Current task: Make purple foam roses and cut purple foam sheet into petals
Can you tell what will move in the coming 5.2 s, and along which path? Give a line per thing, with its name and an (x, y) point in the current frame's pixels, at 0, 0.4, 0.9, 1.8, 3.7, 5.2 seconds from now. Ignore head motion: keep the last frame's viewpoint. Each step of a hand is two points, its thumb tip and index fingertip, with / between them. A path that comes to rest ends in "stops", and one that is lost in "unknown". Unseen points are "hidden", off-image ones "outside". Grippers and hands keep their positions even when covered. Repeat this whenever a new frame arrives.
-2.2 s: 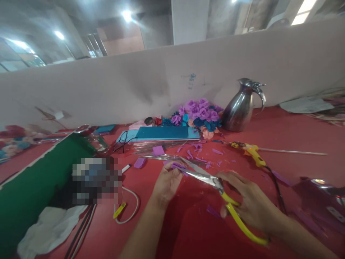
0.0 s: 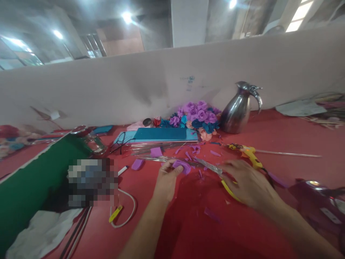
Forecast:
large scissors with yellow and red handles: (220, 172) (225, 168) (225, 168) (225, 168) hidden (195, 177)
folded purple foam petal stack: (183, 167) (190, 178) (193, 180) (187, 167) (170, 162) (168, 159)
left hand: (184, 167)/(179, 164) (190, 181)/(186, 174) (193, 182)/(188, 174) (187, 169)/(183, 165) (170, 160)/(167, 161) (171, 160)/(169, 159)

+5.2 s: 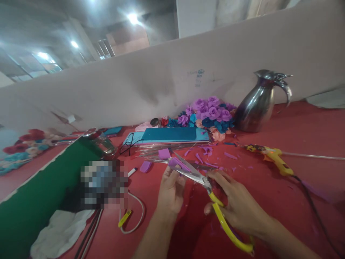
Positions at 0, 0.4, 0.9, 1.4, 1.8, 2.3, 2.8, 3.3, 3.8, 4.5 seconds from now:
large scissors with yellow and red handles: (209, 186) (209, 186) (210, 186) (215, 183) (215, 186) (217, 184) (223, 186) (222, 188) (224, 191) (233, 189)
folded purple foam petal stack: (177, 164) (178, 166) (179, 168) (185, 172) (186, 173) (187, 173) (190, 171) (191, 174) (191, 175) (195, 181)
left hand: (181, 165)/(179, 164) (181, 165)/(179, 164) (182, 165)/(181, 164) (195, 175)/(192, 172) (194, 176)/(191, 172) (188, 171)/(186, 168) (193, 173)/(191, 168) (195, 175)/(192, 171) (196, 177)/(194, 173) (199, 184)/(201, 179)
right hand: (209, 201)/(204, 179) (208, 198)/(205, 181) (209, 196)/(207, 181) (214, 195)/(211, 176) (216, 195)/(210, 181) (227, 194)/(213, 181) (223, 198)/(218, 178) (222, 199)/(217, 186) (231, 202)/(219, 193) (235, 200)/(232, 192)

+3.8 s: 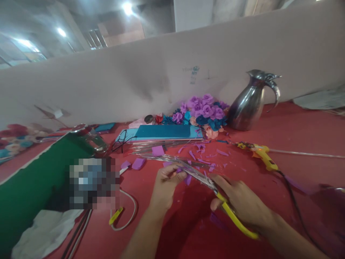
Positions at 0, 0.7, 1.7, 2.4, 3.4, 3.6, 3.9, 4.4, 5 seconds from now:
large scissors with yellow and red handles: (214, 187) (222, 184) hidden (233, 177) stops
folded purple foam petal stack: (183, 172) (186, 178) (182, 172) (188, 176) (188, 185) (188, 185) (185, 189) (183, 181) (183, 180)
left hand: (187, 174)/(186, 170) (191, 181)/(192, 176) (180, 169)/(179, 168) (189, 176)/(189, 172) (189, 184)/(186, 175) (189, 183)/(186, 176) (188, 185)/(180, 183) (185, 179)/(182, 176) (188, 177)/(183, 171)
right hand: (220, 197)/(210, 189) (224, 195)/(222, 187) unknown

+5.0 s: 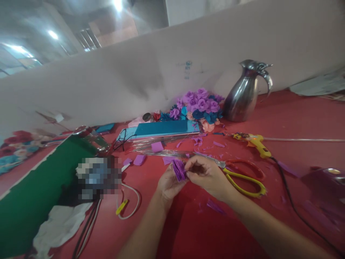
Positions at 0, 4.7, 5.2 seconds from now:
large scissors with yellow and red handles: (223, 165) (202, 195) (205, 198)
folded purple foam petal stack: (179, 170) (167, 157) (168, 158)
left hand: (184, 168)/(180, 163) (166, 157)/(162, 155) (168, 158)/(163, 160)
right hand: (188, 175)/(186, 172) (210, 203)/(199, 192) (210, 210)/(204, 191)

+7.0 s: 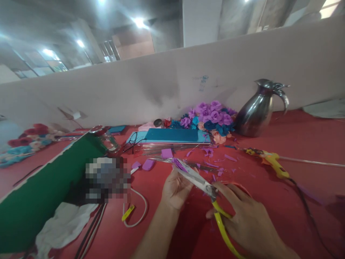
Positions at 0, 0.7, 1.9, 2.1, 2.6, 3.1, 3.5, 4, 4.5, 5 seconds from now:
large scissors with yellow and red handles: (212, 192) (214, 195) (219, 189) (217, 192) (218, 193) (228, 190) (229, 189) (236, 191) (240, 189) (240, 192)
folded purple foam petal stack: (180, 165) (181, 166) (183, 166) (184, 166) (186, 168) (189, 169) (196, 173) (198, 177) (199, 178) (199, 181)
right hand: (214, 206)/(212, 186) (215, 210)/(212, 188) (218, 205)/(217, 184) (218, 205)/(216, 186) (228, 206)/(217, 189) (229, 203)/(224, 188) (233, 200)/(226, 183) (238, 203)/(234, 188) (248, 201)/(237, 190) (245, 204)/(239, 192)

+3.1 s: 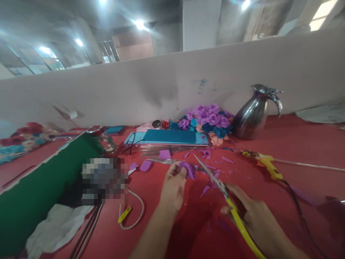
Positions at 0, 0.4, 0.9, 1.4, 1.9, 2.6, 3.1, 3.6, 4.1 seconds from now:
large scissors with yellow and red handles: (224, 191) (226, 190) (232, 191) (236, 190) (236, 193) (238, 184) (245, 177) stops
folded purple foam petal stack: (187, 170) (193, 174) (196, 178) (196, 179) (197, 182) (195, 175) (197, 175) (197, 179) (199, 181)
left hand: (187, 167)/(183, 167) (197, 174)/(193, 169) (200, 178)/(196, 172) (200, 176)/(198, 173) (204, 181)/(202, 176) (198, 172)/(194, 170) (196, 171)/(191, 171) (199, 178)/(196, 178) (203, 182)/(199, 180)
right hand: (226, 204)/(221, 189) (229, 201)/(223, 184) (235, 203)/(230, 189) (243, 202)/(233, 191) (241, 205)/(235, 193) (242, 194)/(238, 184) (205, 185)/(205, 171) (203, 181)/(203, 186) (206, 187)/(202, 186)

